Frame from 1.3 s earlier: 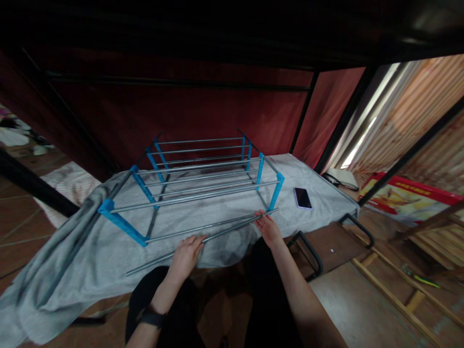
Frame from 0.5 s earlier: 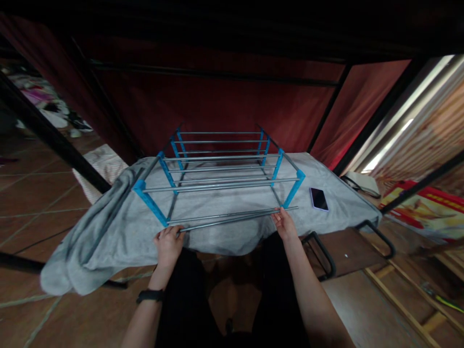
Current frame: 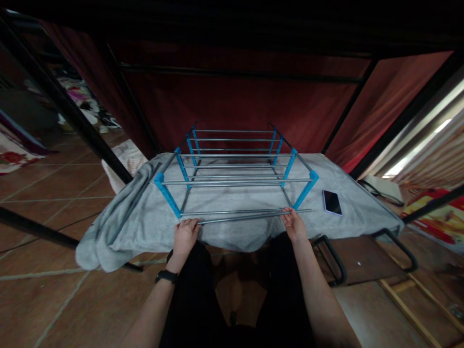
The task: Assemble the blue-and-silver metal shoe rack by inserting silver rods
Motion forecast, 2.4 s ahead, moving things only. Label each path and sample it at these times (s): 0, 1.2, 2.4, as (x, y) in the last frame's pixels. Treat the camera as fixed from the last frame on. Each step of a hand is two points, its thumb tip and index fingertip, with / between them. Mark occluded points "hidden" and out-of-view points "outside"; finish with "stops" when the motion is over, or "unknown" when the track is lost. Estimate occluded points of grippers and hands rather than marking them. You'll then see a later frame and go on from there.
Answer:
silver metal rod: (242, 217) (231, 217) (218, 222)
left hand: (198, 225)/(200, 223) (208, 213)/(211, 213) (246, 216)/(249, 214)
right hand: (291, 208)/(291, 210) (283, 215)/(279, 217) (277, 206)/(275, 203)

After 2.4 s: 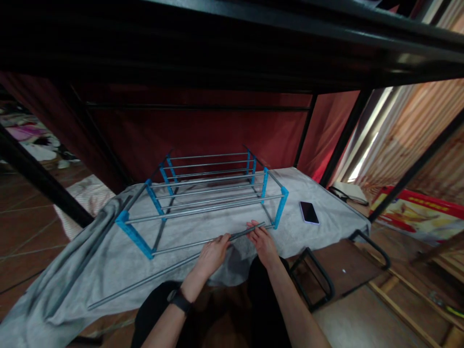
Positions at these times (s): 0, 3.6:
silver metal rod: (196, 257) (220, 239)
right hand: (257, 227)/(255, 224) (267, 218)/(268, 219)

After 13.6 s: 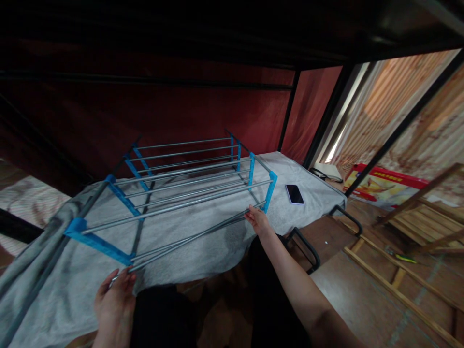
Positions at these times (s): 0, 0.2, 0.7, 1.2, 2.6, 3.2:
silver metal rod: (202, 235) (202, 235) (203, 234) (220, 228) (232, 229) (229, 233)
left hand: (136, 271)/(122, 273) (133, 271)/(122, 275) (139, 265)/(134, 264) (168, 253)/(167, 249) (169, 270)/(178, 255) (165, 269)/(173, 257)
right hand: (249, 206)/(254, 211) (249, 206)/(254, 212) (250, 207)/(256, 212) (256, 213)/(262, 214) (278, 218)/(279, 212) (271, 214)/(277, 214)

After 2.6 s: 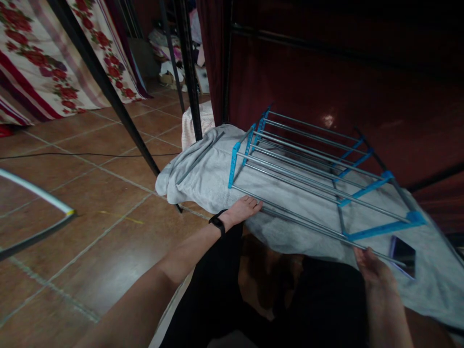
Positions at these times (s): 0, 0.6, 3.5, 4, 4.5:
silver metal rod: (310, 222) (306, 222) (285, 205) stops
right hand: (365, 255)/(373, 252) (362, 244)/(372, 252) (347, 222)/(350, 224) stops

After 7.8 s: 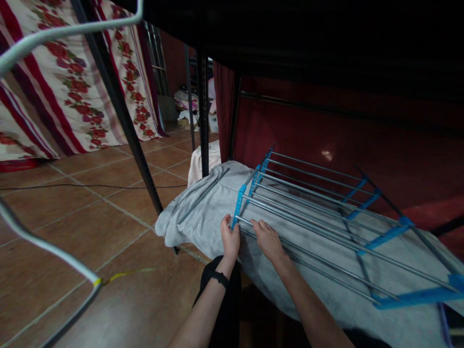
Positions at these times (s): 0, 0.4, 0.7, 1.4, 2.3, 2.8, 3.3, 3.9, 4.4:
left hand: (236, 225)/(231, 216) (240, 216)/(241, 211) (240, 216)/(241, 213) (241, 215)/(241, 213) (239, 216)/(241, 214) (240, 223)/(241, 215) (239, 224)/(241, 215) (241, 223)/(242, 216) (240, 221)/(241, 214)
right hand: (258, 231)/(250, 223) (260, 228)/(252, 219) (261, 226)/(253, 217) (252, 221)/(243, 213) (242, 217)/(240, 213) (243, 219)/(242, 221) (242, 222)/(242, 224) (241, 221)/(240, 224) (268, 235)/(269, 235)

